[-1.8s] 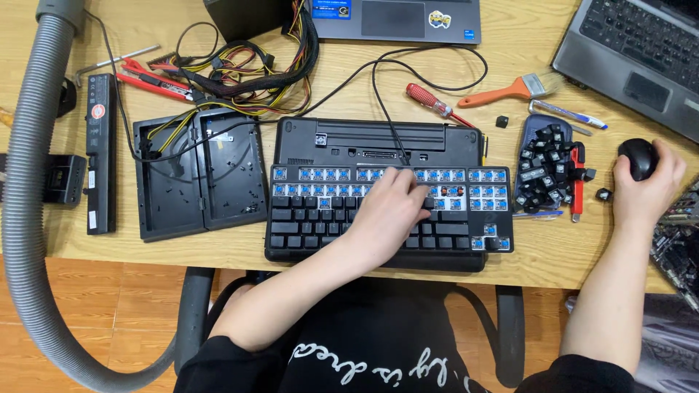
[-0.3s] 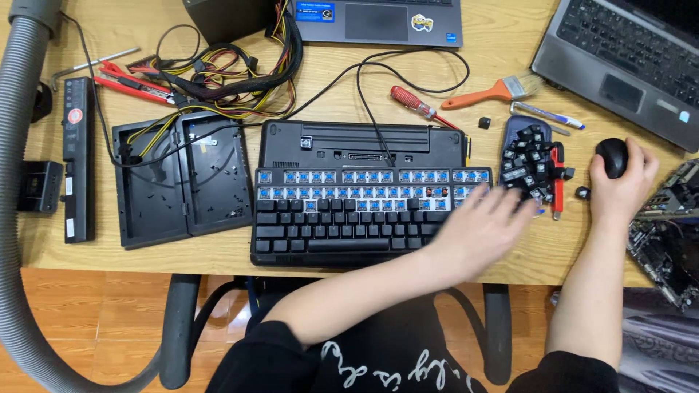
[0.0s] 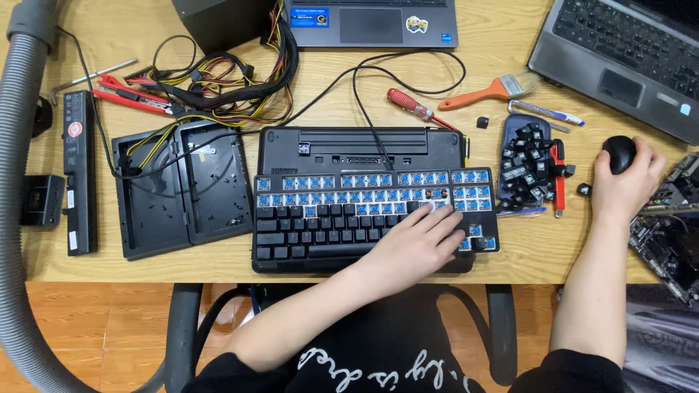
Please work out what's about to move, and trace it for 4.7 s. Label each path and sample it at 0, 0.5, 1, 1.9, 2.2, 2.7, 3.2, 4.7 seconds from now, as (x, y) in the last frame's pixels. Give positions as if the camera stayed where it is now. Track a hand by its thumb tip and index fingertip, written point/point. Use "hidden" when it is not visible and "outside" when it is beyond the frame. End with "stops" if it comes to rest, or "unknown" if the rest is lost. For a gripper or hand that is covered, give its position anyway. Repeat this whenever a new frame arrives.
small black keycap: (282, 212) (282, 212) (282, 212) hidden hidden (279, 212) (273, 190) hidden
left hand: (450, 255)/(456, 231) (446, 254)/(457, 235) (399, 271)/(407, 234) (296, 230)/(289, 205) (280, 225)/(287, 202) (281, 222)/(289, 199) (271, 199)/(275, 180) (497, 195)/(511, 176)
right hand: (607, 164)/(635, 148) (612, 165)/(640, 149) (608, 167)/(630, 150) (605, 172)/(630, 156) (605, 174)/(627, 159) (602, 173)/(623, 156) (604, 175)/(625, 159) (610, 154)/(638, 138)

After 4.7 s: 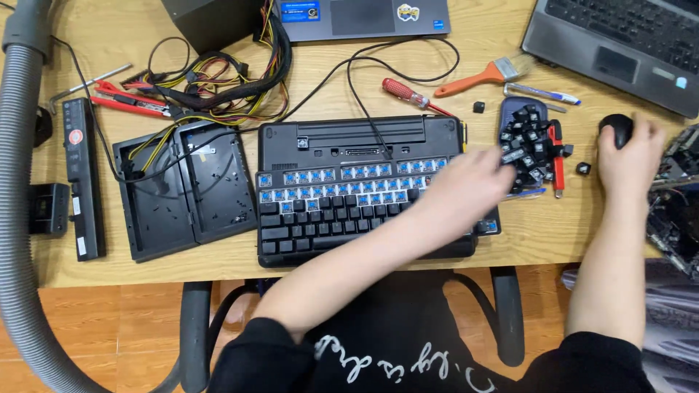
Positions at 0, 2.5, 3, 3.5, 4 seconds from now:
black computer mouse: (616, 131) hidden (611, 146) (599, 151) (598, 152)
left hand: (493, 187)/(507, 167) (329, 304)/(321, 256) (346, 270)/(341, 221) (339, 275)/(341, 235) (337, 265)/(335, 218)
right hand: (609, 135)/(638, 117) (628, 130)/(623, 124) (601, 156)/(614, 151) (590, 164)/(613, 147) (590, 163)/(610, 146)

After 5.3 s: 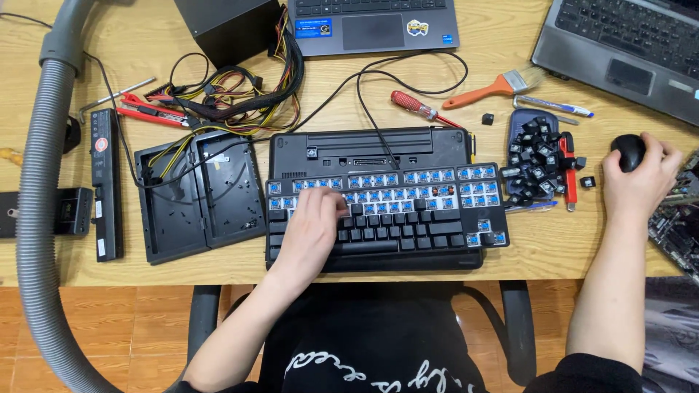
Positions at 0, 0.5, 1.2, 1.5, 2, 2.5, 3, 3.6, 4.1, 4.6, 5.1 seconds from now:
small black keycap: (343, 211) (362, 215) (389, 222) (404, 225) (495, 162) hidden hidden hidden hidden hidden hidden
small black keycap: (310, 205) (310, 205) (310, 205) (310, 205) (310, 205) (310, 205) (310, 205) (310, 205) (310, 205) (307, 209) (403, 191)
left hand: (341, 215)/(339, 200) (332, 223)/(343, 198) (357, 220)/(362, 200) (395, 246)/(400, 218) (369, 242)/(370, 221) (353, 254)/(352, 222) (335, 242)/(333, 218) (310, 221)/(311, 201) (309, 218)/(307, 197) (310, 213)/(302, 202) (356, 238)/(351, 219)
right hand: (621, 166)/(641, 148) (620, 165)/(639, 148) (626, 161)/(652, 142) (472, 243)/(470, 222) (495, 175)/(500, 163) (567, 158)/(571, 150) (622, 160)/(645, 141) (625, 164)/(638, 149) (625, 166)/(643, 146) (620, 180)/(631, 162) (456, 245)/(450, 228)

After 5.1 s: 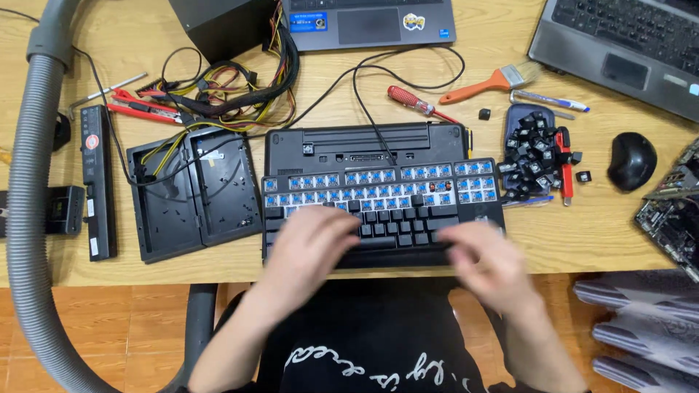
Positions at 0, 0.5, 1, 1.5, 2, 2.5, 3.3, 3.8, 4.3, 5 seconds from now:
small black keycap: (402, 192) (500, 174) hidden hidden hidden hidden hidden hidden hidden hidden
left hand: (355, 240)/(351, 221) (357, 249)/(355, 218) (354, 254)/(351, 217) (338, 247)/(337, 221) (307, 240)/(307, 219) (296, 236)/(295, 216) (279, 226)/(276, 211) (279, 223)/(277, 209) (282, 224)/(278, 211) (307, 232)/(303, 209)
right hand: (455, 247)/(449, 229) (494, 189)/(496, 177) (527, 165)/(539, 152) (465, 224)/(466, 202) (469, 250)/(469, 234) (608, 147)/(628, 129) (622, 166)/(638, 151) (626, 168)/(644, 153) (626, 167)/(642, 152) (543, 201)/(537, 197)

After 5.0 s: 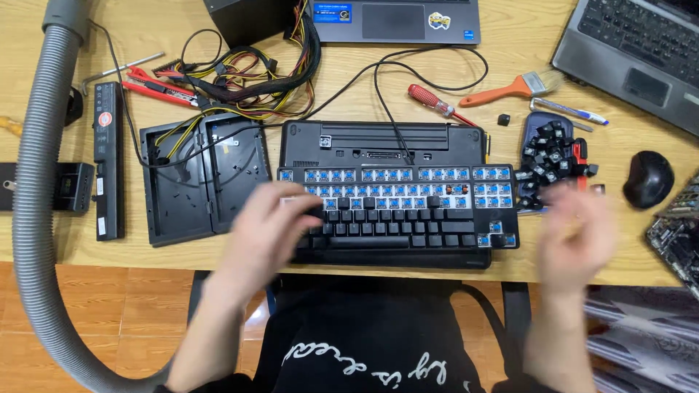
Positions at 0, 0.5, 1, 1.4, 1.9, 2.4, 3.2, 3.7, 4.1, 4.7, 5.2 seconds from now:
left hand: (319, 224)/(317, 200) (391, 259)/(402, 225) (361, 251)/(363, 213) (364, 249)/(365, 208) (415, 216)/(440, 199) (430, 205)/(442, 199) (344, 209)/(349, 191) (340, 218)/(341, 194) (445, 235)/(442, 214) (452, 230)/(442, 206) (448, 227)/(439, 212)
right hand: (554, 206)/(548, 201) (422, 249)/(424, 230) (531, 173)/(544, 157) (490, 253)/(489, 231) (495, 252)/(489, 230) (550, 193)/(556, 177) (458, 223)/(457, 205) (452, 225)/(448, 206) (456, 222)/(455, 206) (459, 223)/(456, 206) (460, 228)/(455, 201)

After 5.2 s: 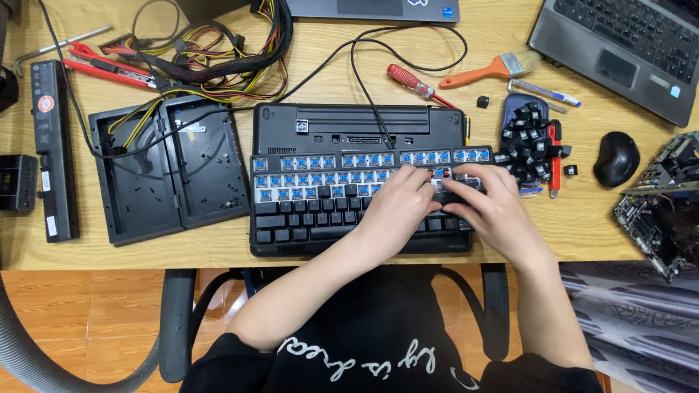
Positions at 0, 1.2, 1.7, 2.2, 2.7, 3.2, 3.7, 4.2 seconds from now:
long black Enter keycap: (446, 196) (449, 193) (500, 173) (518, 171) (459, 212) (441, 222) (547, 160) hidden
left hand: (438, 210)/(429, 195) (430, 203)/(435, 187) (407, 204)/(410, 183) (411, 221)/(416, 180) (444, 239)/(446, 192) (438, 230)/(438, 205) (333, 187)/(331, 170) (328, 202)/(321, 179)
right hand: (449, 210)/(445, 183) (453, 201)/(463, 193) (498, 185)/(521, 167) (518, 179)/(531, 165) (474, 216)/(486, 211) (450, 226)/(467, 221) (539, 172)/(548, 157) (417, 199)/(414, 178)

